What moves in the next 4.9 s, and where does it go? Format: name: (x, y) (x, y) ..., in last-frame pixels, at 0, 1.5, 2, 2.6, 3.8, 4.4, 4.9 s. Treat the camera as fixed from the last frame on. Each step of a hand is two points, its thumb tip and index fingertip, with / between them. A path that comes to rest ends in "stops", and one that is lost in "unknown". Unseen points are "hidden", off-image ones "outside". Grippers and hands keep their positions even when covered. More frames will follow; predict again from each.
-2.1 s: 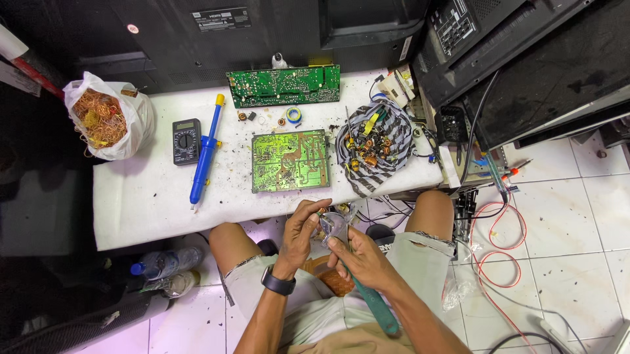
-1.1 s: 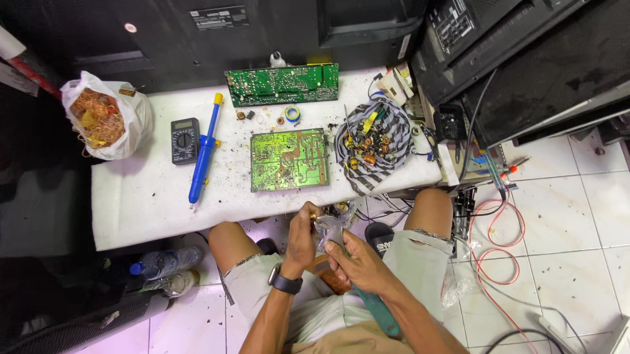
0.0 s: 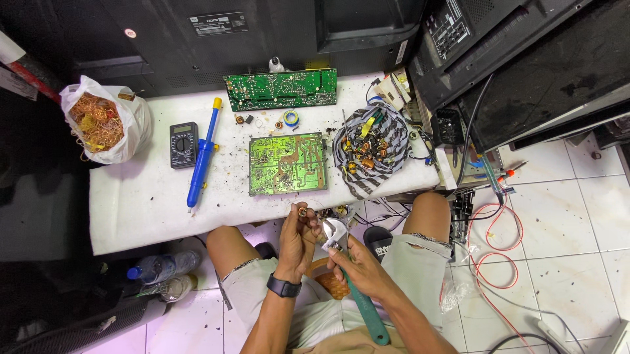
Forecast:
green-handled adjustable wrench: (354, 282) (323, 270) (342, 229) (345, 177) (339, 165) stops
small copper-wound ring coil: (302, 212) hidden (304, 219) (306, 216) (337, 210) (335, 218) (335, 222)
left hand: (294, 207)/(305, 206) (252, 205)/(264, 216) (299, 219)/(310, 214) (304, 219)/(307, 207) (334, 214)/(329, 206) (332, 218)/(329, 211) (332, 231)/(333, 220)
right hand: (329, 250)/(328, 251) (309, 238)/(307, 231) (328, 201)/(329, 189) (335, 162)/(349, 141) (348, 214)/(333, 203) (339, 227)/(336, 209) (337, 233)/(340, 217)

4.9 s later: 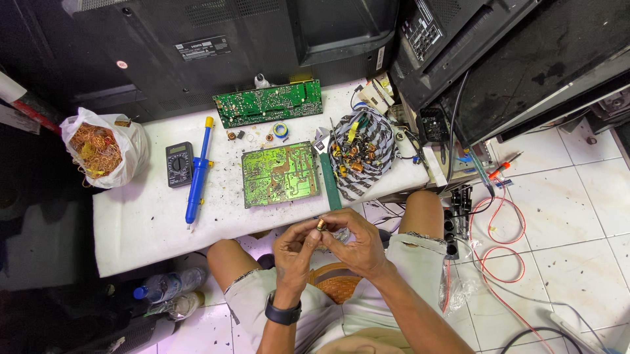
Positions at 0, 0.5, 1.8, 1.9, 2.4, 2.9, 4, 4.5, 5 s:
small copper-wound ring coil: (321, 224) (316, 222) (304, 220) (308, 222) (313, 227) (310, 226) (308, 214) (303, 206) (302, 204)
left hand: (319, 234)/(319, 223) (315, 228)/(314, 223) (303, 229)/(296, 219) (308, 231)/(298, 219) (312, 234)/(311, 223) (311, 235)/(298, 216) (306, 219)/(301, 208) (306, 215)/(289, 192) (308, 215)/(275, 190)
right hand: (322, 234)/(324, 219) (320, 229)/(318, 216) (325, 226)/(323, 217) (319, 227)/(316, 216) (320, 229)/(325, 228) (330, 230)/(331, 229) (316, 220)/(313, 201) (321, 202)/(315, 202) (317, 210)/(313, 203)

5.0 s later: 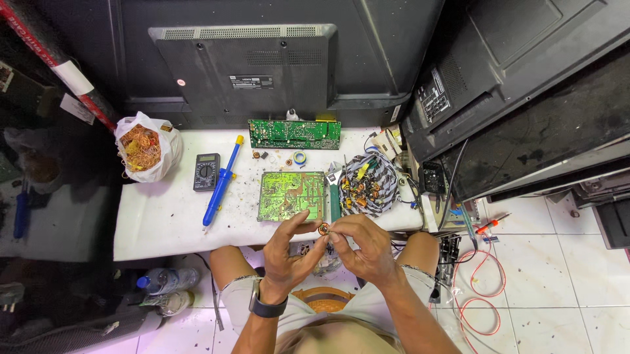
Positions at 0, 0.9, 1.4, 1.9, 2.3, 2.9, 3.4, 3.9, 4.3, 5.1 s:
small copper-wound ring coil: (323, 228) (319, 226) (317, 226) (316, 222) (319, 225) (312, 221) (314, 222) stops
right hand: (335, 234)/(332, 229) (327, 233)/(328, 228) (334, 234)/(327, 215) (323, 235)/(323, 216) (336, 228)/(334, 221) (322, 230)/(323, 223) (322, 231)/(323, 223) (325, 237)/(328, 224) (328, 235)/(330, 231) (326, 230)/(319, 222)

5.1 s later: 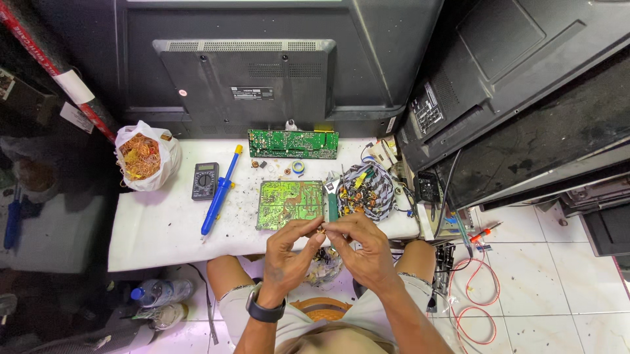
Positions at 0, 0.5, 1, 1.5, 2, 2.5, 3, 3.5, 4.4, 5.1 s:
small copper-wound ring coil: (322, 229) (334, 238) (317, 229) (323, 229) (322, 227) (328, 231) (327, 230) (327, 235) (315, 225) (325, 231)
left hand: (322, 236)/(321, 218) (333, 246)/(335, 231) (317, 239)/(314, 221) (323, 239)/(321, 224) (320, 234)/(320, 220) (326, 238)/(327, 224) (325, 237)/(326, 223) (325, 241)/(328, 231) (315, 233)/(313, 219) (324, 240)/(322, 225)
right hand: (330, 235)/(324, 227) (350, 250)/(363, 253) (331, 240)/(328, 232) (330, 238)/(329, 233) (329, 241)/(327, 228) (337, 229)/(338, 228) (342, 236)/(340, 231) (343, 234)/(344, 238) (357, 263)/(356, 255) (330, 239)/(328, 235)

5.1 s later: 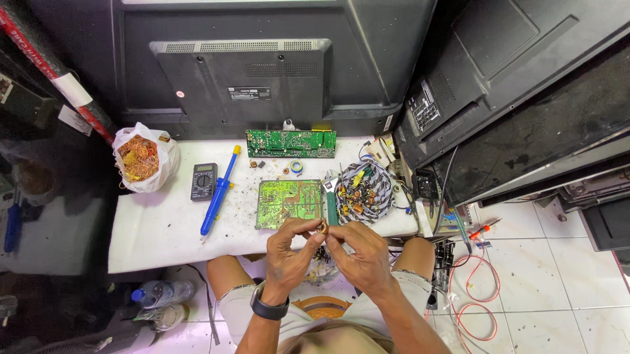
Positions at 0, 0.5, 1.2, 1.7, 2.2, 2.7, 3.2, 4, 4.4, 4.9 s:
small copper-wound ring coil: (323, 227) (323, 224) (322, 225) (313, 216) (303, 214) (320, 226) (327, 224) (328, 226) (298, 211) (316, 222)
left hand: (322, 236)/(319, 222) (322, 234)/(319, 219) (323, 233)/(321, 218) (311, 222)/(313, 209) (306, 222)/(303, 206) (319, 233)/(318, 220) (327, 233)/(326, 218) (330, 233)/(327, 219) (301, 218)/(300, 205) (318, 229)/(313, 215)
right hand: (328, 235)/(326, 231) (331, 239)/(337, 213) (330, 233)/(332, 227) (324, 254)/(335, 251) (366, 262)/(365, 266) (331, 235)/(330, 227) (336, 232)/(336, 232) (338, 231)/(336, 225) (372, 242)/(372, 258) (328, 233)/(326, 220)

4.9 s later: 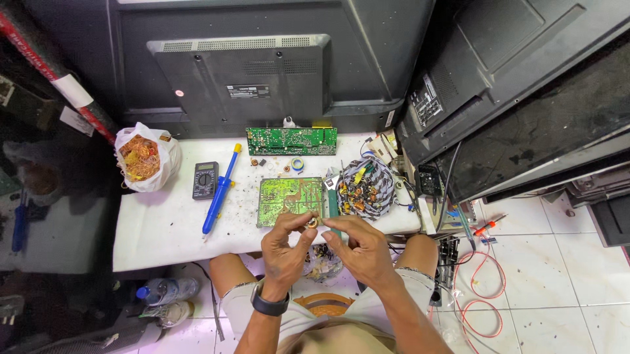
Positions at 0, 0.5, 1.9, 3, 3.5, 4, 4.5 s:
left hand: (316, 229)/(310, 214) (318, 232)/(315, 216) (325, 229)/(323, 214) (313, 232)/(308, 217) (319, 234)/(316, 217) (320, 233)/(317, 215) (319, 235)/(320, 222)
right hand: (325, 233)/(324, 219) (325, 233)/(328, 223) (337, 227)/(336, 221) (323, 234)/(322, 222) (321, 234)/(321, 232) (326, 229)/(324, 224) (327, 251)/(332, 249)

